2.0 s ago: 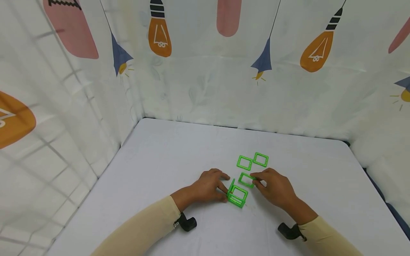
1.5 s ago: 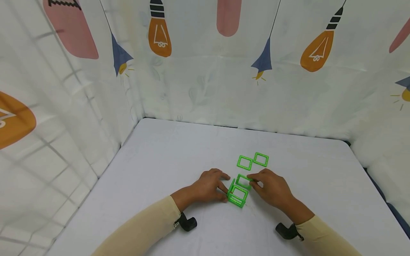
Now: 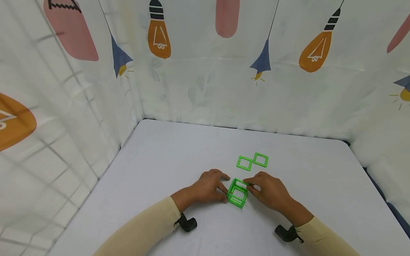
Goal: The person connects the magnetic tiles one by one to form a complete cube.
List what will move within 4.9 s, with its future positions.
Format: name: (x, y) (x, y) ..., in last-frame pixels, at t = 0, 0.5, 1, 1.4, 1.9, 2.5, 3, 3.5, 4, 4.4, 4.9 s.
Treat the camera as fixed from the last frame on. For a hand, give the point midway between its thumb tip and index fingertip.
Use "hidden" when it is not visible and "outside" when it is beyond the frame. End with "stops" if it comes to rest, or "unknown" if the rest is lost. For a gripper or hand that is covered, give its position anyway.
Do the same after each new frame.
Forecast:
green square magnetic tile: (241, 185) (241, 185) (241, 185) (240, 185) (238, 184) (236, 183) (235, 182) (234, 181) (234, 182) (234, 182) (231, 185)
right hand: (241, 189) (242, 187) (245, 188) (242, 190) (240, 192) (242, 186) (242, 184) (242, 184) (248, 180) (249, 168) (245, 162)

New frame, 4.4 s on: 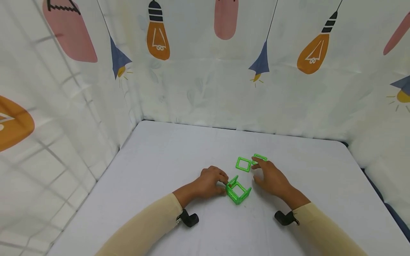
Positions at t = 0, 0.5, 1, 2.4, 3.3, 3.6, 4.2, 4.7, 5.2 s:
green square magnetic tile: (243, 164) (243, 164) (243, 164) (247, 171) (242, 180) (241, 181) stops
right hand: (248, 169) (244, 163) (242, 163) (247, 173) (242, 182) (242, 184) stops

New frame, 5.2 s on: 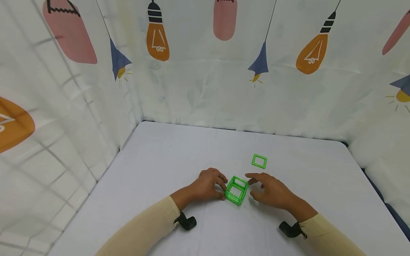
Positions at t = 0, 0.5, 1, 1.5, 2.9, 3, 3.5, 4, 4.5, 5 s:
green square magnetic tile: (259, 161) (259, 161) (259, 161) (259, 161) (259, 162) (259, 161) (258, 166) (257, 170) (254, 172) (250, 175)
right hand: (243, 186) (238, 193) (238, 194) (241, 191) (258, 162) (258, 162) (258, 164) (256, 167) (252, 168) (248, 172)

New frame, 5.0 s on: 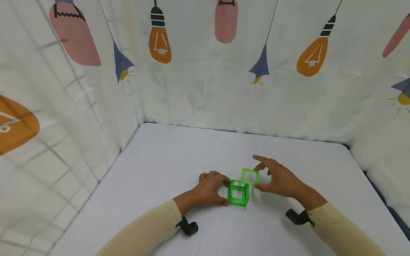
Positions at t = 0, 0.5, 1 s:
green square magnetic tile: (250, 176) (247, 180) (244, 185)
right hand: (249, 173) (245, 177) (241, 180)

